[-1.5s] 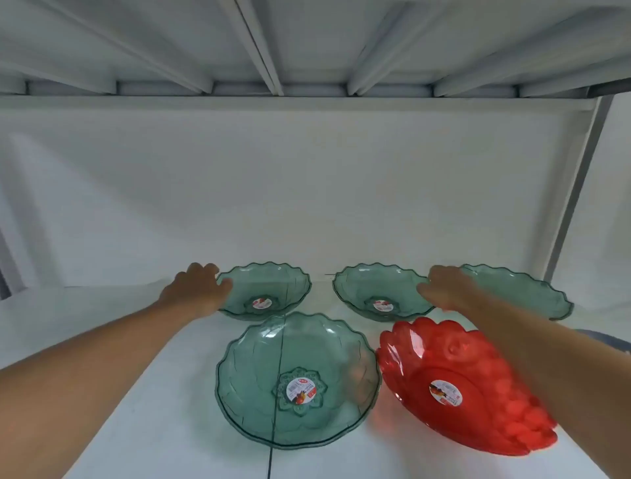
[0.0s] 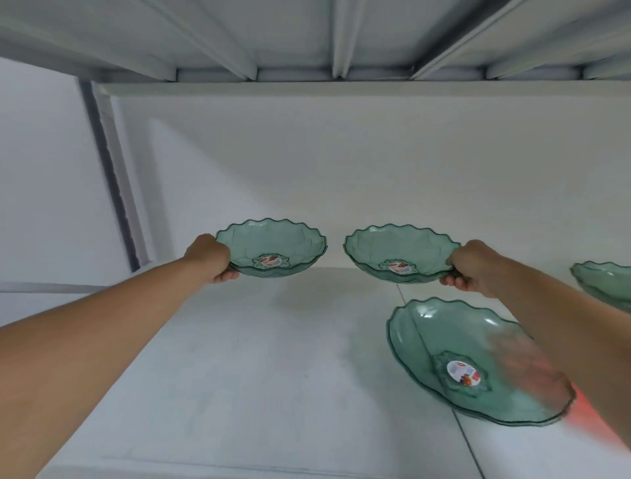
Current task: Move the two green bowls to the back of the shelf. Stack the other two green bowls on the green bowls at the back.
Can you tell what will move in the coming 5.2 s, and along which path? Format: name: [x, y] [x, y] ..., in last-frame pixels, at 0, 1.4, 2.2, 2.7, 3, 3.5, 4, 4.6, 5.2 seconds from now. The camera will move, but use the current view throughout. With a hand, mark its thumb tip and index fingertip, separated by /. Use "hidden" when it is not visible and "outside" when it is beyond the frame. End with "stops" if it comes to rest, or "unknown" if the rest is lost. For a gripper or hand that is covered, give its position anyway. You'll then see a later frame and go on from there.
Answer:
green scalloped bowl: [270, 248] [207, 267] [201, 264] stops
green scalloped bowl: [401, 253] [307, 272] stops
green scalloped bowl: [475, 361] [475, 361] [475, 361] [475, 361] [475, 361] [475, 361] [475, 361] [475, 361] [460, 327]
left hand: [219, 256]/[230, 258] [154, 277]/[166, 277] [215, 222]/[212, 212] [231, 244]/[224, 233] [228, 250]/[225, 236] [233, 279]/[233, 263] [380, 308]/[352, 284] [426, 314]/[396, 292] [384, 323]/[391, 327]
right hand: [454, 266]/[446, 273] [349, 287]/[341, 293] [321, 244]/[336, 232] [339, 260]/[350, 247] [351, 272]/[367, 256] [361, 313]/[381, 288] [539, 358]/[530, 318] [626, 364]/[609, 342] outside

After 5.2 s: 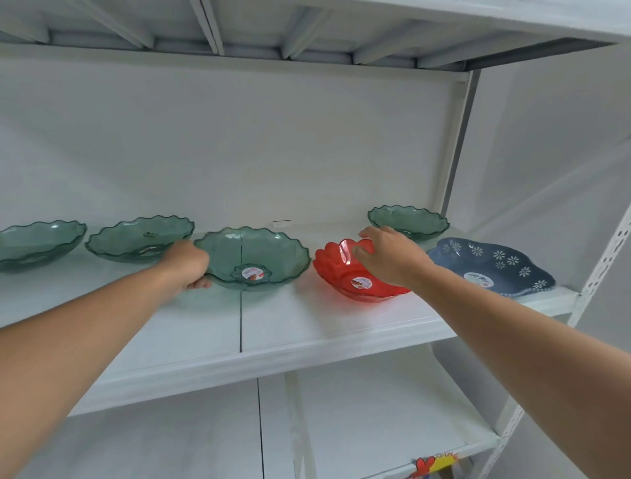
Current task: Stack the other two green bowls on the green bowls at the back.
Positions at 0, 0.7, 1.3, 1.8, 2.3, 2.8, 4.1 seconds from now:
green scalloped bowl: [251, 258] [330, 209] [348, 196] [320, 208] [257, 202] [159, 215] [4, 221]
green scalloped bowl: [408, 222] [408, 222] [408, 222] [406, 222] [358, 205] [270, 214] [141, 219]
left hand: [191, 265]/[203, 268] [286, 209]/[296, 215] [315, 199]/[324, 203] [288, 213]/[298, 216] [213, 212]/[225, 213] [90, 226]/[106, 227] outside
right hand: [355, 244]/[360, 235] [428, 223]/[433, 216] [445, 213]/[452, 212] [442, 229]/[439, 234] [398, 212]/[392, 219] [316, 219]/[310, 224] [187, 229]/[177, 233]

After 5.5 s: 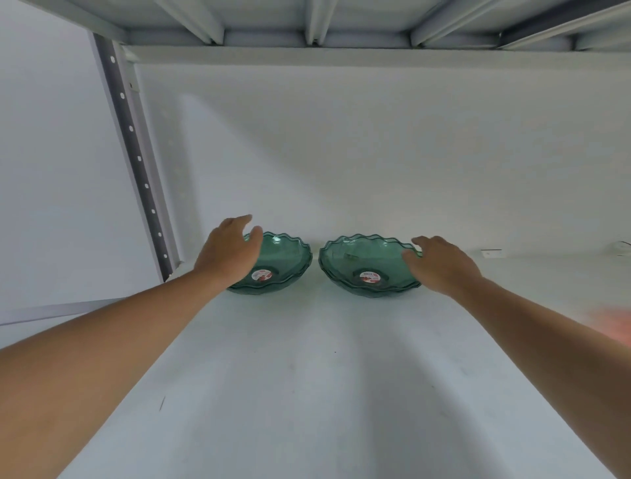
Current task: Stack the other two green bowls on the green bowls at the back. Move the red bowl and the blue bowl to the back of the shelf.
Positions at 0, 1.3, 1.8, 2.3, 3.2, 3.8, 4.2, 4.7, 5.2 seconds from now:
red scalloped bowl: [616, 326] [616, 326] [616, 326] [616, 326] outside outside [572, 348] [406, 372] [280, 381]
blue flower-patterned bowl: outside outside outside outside outside outside outside [572, 339] [470, 343]
left hand: [257, 227]/[249, 215] [559, 290]/[528, 268] outside outside outside outside [523, 373]/[511, 354] [315, 394]/[323, 371] [182, 390]/[200, 377]
right hand: [409, 249]/[414, 239] outside outside outside outside outside outside outside [532, 338]/[530, 352]

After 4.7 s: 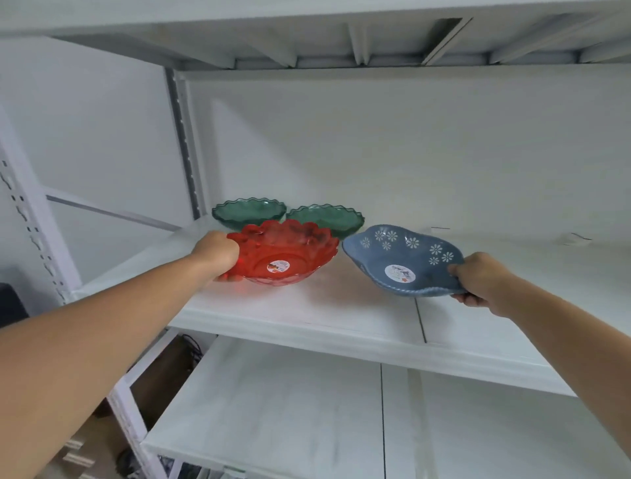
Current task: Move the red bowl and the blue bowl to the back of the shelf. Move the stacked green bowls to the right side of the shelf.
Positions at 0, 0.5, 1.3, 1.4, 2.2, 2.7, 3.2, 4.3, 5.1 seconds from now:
green scalloped bowl: [248, 215] [248, 215] [248, 215] [248, 215] [248, 215] [248, 215] [254, 216] [281, 206] [329, 211]
green scalloped bowl: [326, 221] [326, 221] [326, 221] [326, 221] [326, 221] [326, 221] [327, 225] [361, 225] [420, 240]
green scalloped bowl: [248, 211] [248, 211] [248, 211] [248, 211] [248, 211] [248, 211] [254, 213] [281, 202] [329, 206]
green scalloped bowl: [326, 217] [326, 217] [326, 217] [326, 217] [326, 217] [326, 217] [327, 221] [361, 221] [420, 235]
red scalloped bowl: [280, 253] [219, 247] [217, 257] [217, 263] stops
blue flower-patterned bowl: [404, 261] [347, 257] [322, 273] [323, 265] stops
left hand: [228, 251]/[241, 249] [173, 245]/[185, 246] [178, 240]/[181, 247] [184, 225]/[179, 223] [211, 191]/[219, 194] [228, 184]/[233, 189] [224, 202]/[223, 196] [247, 204]/[255, 208] [292, 211]/[301, 212]
right hand: [457, 271]/[455, 281] [389, 262]/[388, 272] [352, 268]/[360, 285] [345, 252]/[369, 259] [308, 217]/[324, 214] [320, 208]/[331, 205] [348, 218]/[358, 216] [398, 231]/[388, 237] [476, 246]/[460, 252]

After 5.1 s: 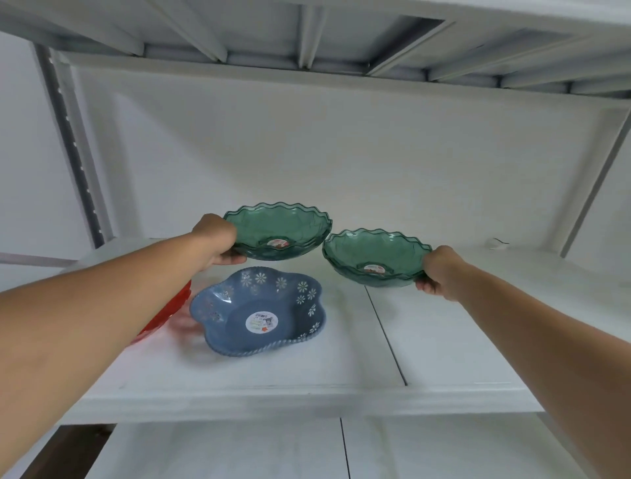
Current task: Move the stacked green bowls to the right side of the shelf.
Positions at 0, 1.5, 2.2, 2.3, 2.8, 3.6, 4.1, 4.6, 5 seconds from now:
green scalloped bowl: [277, 234] [435, 246] [442, 244] [438, 239] [425, 243] stops
green scalloped bowl: [377, 261] [530, 266] [529, 259] [529, 255] [511, 255] [510, 250] stops
green scalloped bowl: [277, 228] [436, 241] [442, 240] [439, 235] [425, 239] stops
green scalloped bowl: [377, 255] [530, 261] [529, 255] [529, 251] [511, 251] [510, 245] stops
left hand: [233, 237]/[244, 238] [403, 249]/[409, 253] [413, 247]/[419, 250] [409, 243]/[416, 245] [396, 248]/[403, 249] [441, 220]/[417, 211] [440, 226]/[417, 216] [405, 247]/[385, 235] [373, 261]/[349, 250]
right hand: [434, 266]/[418, 272] [605, 278]/[587, 281] [593, 265]/[582, 269] [592, 262]/[582, 266] [569, 259]/[555, 264] [534, 233]/[523, 226] [516, 248]/[504, 238] [481, 261]/[473, 248] [448, 269]/[435, 255]

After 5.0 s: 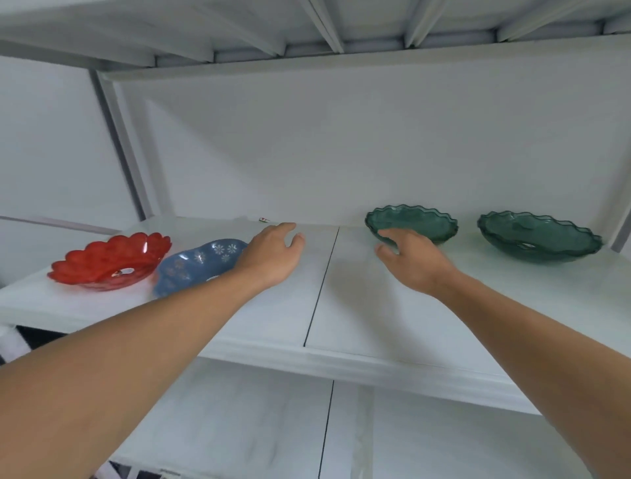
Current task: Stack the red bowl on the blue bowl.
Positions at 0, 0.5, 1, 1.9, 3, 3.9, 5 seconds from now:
red scalloped bowl: [111, 261] [111, 261] [111, 261] [111, 261] [171, 249] [336, 261] [442, 279]
blue flower-patterned bowl: [202, 268] [202, 268] [202, 268] [202, 268] [260, 271] [463, 303] [629, 311]
left hand: [299, 233]/[293, 224] [193, 246]/[196, 235] [125, 243]/[142, 236] [89, 236]/[106, 232] [139, 247]/[151, 250] [285, 253]/[295, 257] [375, 279]/[383, 285]
right hand: [380, 245]/[382, 232] [301, 257]/[298, 248] [242, 253]/[247, 245] [244, 263]/[267, 254] [309, 311]/[313, 310] [559, 361]/[545, 353] outside

